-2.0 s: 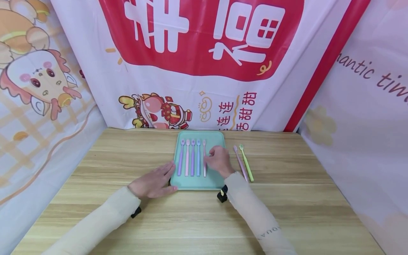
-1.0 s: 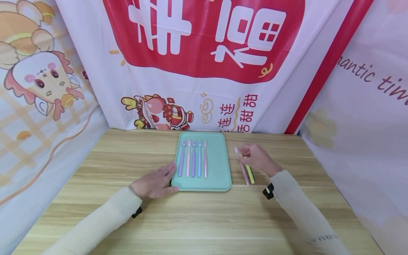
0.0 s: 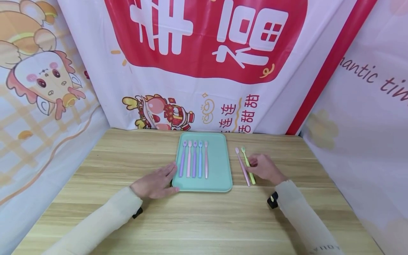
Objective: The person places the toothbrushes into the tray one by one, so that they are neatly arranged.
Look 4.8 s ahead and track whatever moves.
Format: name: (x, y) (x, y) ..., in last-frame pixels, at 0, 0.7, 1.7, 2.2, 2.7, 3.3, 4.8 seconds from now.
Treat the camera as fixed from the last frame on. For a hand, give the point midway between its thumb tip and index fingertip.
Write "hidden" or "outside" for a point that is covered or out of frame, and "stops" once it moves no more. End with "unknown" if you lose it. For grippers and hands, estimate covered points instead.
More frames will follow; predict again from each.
yellow-green toothbrush: (248, 166) (251, 163) (249, 154) (242, 156) (233, 156) (224, 155) (214, 158)
right hand: (243, 166) (245, 163) (243, 155) (236, 155) (227, 155) (218, 154) (210, 156)

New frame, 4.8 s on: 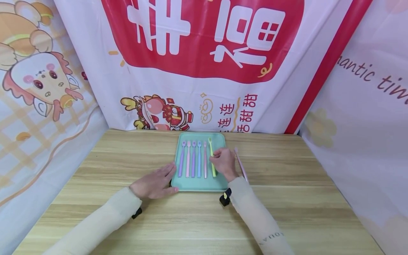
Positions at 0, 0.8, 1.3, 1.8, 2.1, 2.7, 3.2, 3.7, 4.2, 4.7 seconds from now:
right hand: (208, 156) (208, 157) (208, 158) (207, 158) (207, 158) (207, 159) (212, 155) (221, 153) (234, 156) (239, 162)

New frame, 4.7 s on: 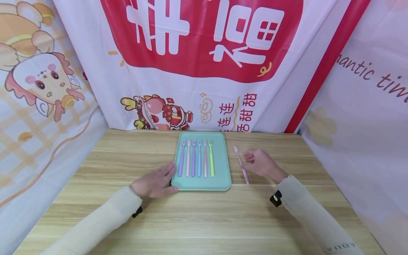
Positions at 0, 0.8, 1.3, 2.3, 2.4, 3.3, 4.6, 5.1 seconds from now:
pink toothbrush: (242, 165) (241, 165) (242, 165) (239, 156) (238, 154) (226, 152) (219, 156) (218, 158)
right hand: (239, 161) (237, 169) (237, 167) (236, 158) (235, 156) (223, 154) (215, 158) (213, 160)

